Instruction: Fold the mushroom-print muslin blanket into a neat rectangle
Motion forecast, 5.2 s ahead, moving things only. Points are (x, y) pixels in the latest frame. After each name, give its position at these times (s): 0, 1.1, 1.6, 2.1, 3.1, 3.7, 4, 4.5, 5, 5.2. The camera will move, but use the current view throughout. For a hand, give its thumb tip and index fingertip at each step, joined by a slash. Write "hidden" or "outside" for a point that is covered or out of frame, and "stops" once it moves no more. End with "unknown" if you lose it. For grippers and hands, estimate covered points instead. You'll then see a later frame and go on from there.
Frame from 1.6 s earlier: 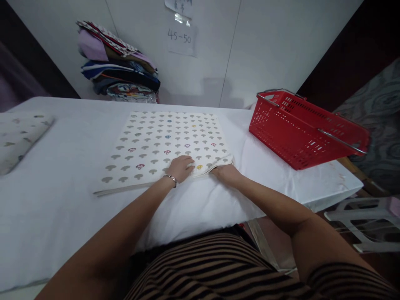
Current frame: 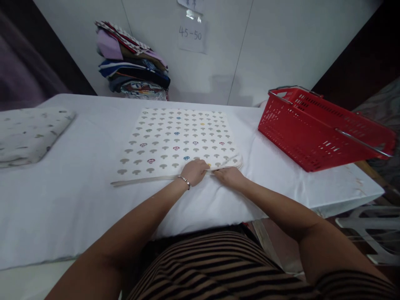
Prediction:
right hand: (216, 175)/(217, 177) (219, 175)/(216, 173) (238, 171)/(233, 169) (237, 163)/(240, 168) (234, 156)/(239, 159) (237, 157)/(240, 161) (234, 160)/(239, 162) (234, 164)/(243, 166) stops

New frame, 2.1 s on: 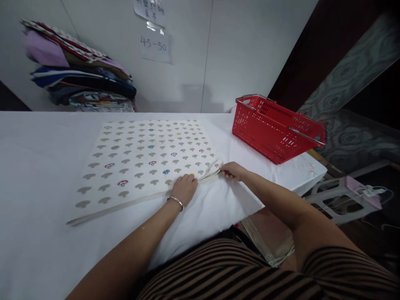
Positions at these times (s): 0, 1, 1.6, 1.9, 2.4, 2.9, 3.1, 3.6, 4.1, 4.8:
left hand: (194, 183)/(196, 185) (193, 184)/(195, 184) (194, 184)/(195, 184) (194, 184)/(195, 184) (194, 183)/(195, 184) (194, 183)/(195, 185) (195, 183)/(196, 184) (218, 176)/(217, 173) (218, 171)/(215, 173) (218, 170)/(217, 172)
right hand: (219, 169)/(223, 173) (215, 162)/(220, 164) (218, 162)/(221, 166) stops

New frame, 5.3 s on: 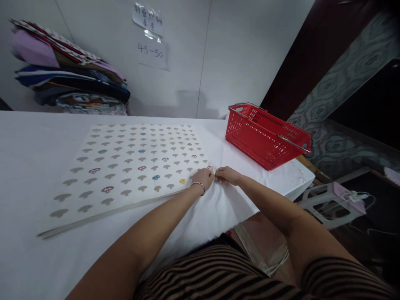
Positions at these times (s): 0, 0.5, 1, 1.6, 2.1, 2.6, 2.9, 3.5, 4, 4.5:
left hand: (212, 174)/(211, 178) (213, 175)/(212, 179) (212, 174)/(211, 180) (210, 174)/(211, 179) (211, 174)/(211, 179) (210, 175)/(211, 180) (210, 175)/(211, 180) (212, 175)/(211, 175) (214, 178)/(215, 177) (212, 184)/(213, 184)

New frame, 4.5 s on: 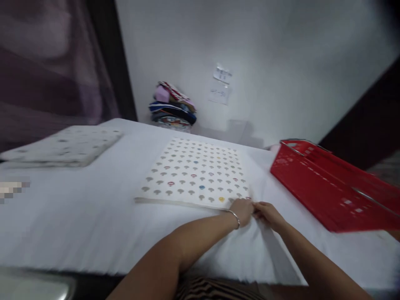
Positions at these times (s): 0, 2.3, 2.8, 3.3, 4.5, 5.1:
left hand: (249, 212)/(250, 212) (137, 188)/(134, 188) (123, 175)/(112, 182) (135, 178)/(131, 180) (237, 211)/(235, 210) (235, 214)/(236, 212)

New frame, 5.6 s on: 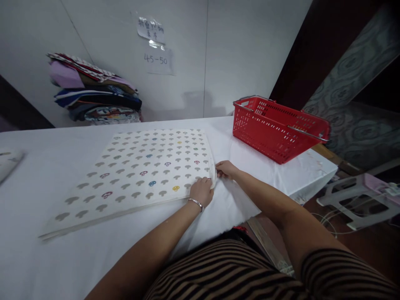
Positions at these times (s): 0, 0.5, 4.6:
mushroom-print muslin blanket: (148, 168) (148, 168) (185, 168)
left hand: (211, 189)/(211, 186) (211, 190)/(212, 186) (221, 206)/(219, 205)
right hand: (214, 169)/(215, 168) (214, 166)/(217, 168) (228, 138)/(226, 140)

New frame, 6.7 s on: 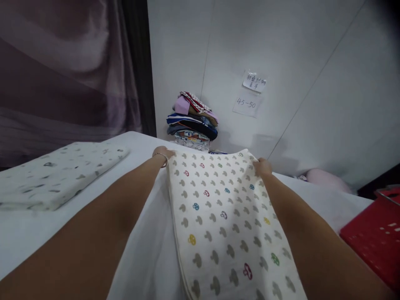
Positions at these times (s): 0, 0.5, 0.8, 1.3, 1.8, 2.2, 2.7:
mushroom-print muslin blanket: (225, 208) (234, 217) (235, 216) (240, 224) (240, 228) (236, 240) (237, 242)
right hand: (254, 163)/(255, 163) (277, 197)/(279, 196) (311, 235)/(312, 238) (331, 256)/(327, 248) (339, 276)/(329, 259) outside/(338, 280) outside

